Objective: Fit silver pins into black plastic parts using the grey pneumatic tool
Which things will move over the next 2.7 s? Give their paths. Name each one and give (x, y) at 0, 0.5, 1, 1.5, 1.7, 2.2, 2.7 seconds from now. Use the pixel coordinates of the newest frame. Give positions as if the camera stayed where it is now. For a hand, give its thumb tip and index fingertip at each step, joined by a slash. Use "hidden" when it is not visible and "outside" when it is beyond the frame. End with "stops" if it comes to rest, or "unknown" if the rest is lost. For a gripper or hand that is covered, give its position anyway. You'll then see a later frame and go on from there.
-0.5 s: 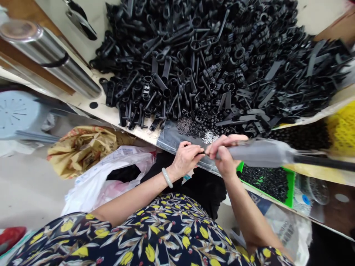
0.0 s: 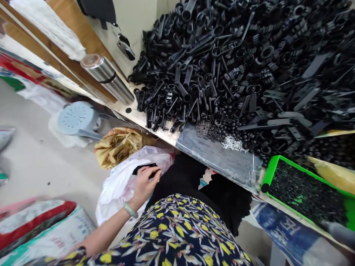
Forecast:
left hand: (159, 172)/(160, 170) (177, 157)/(177, 156) (201, 142)/(201, 144) (201, 145)/(202, 147) (199, 146)/(202, 146) (203, 142)/(203, 145) (209, 148)/(208, 153)

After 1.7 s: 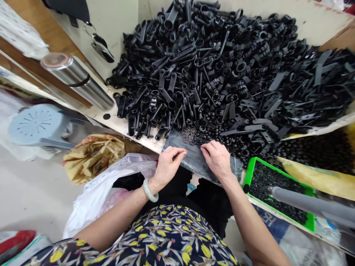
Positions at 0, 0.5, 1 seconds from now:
left hand: (185, 153)/(187, 153) (188, 150)/(189, 152) (194, 155)/(194, 160)
right hand: (202, 148)/(202, 149) (201, 148)/(200, 150) (198, 159)/(194, 158)

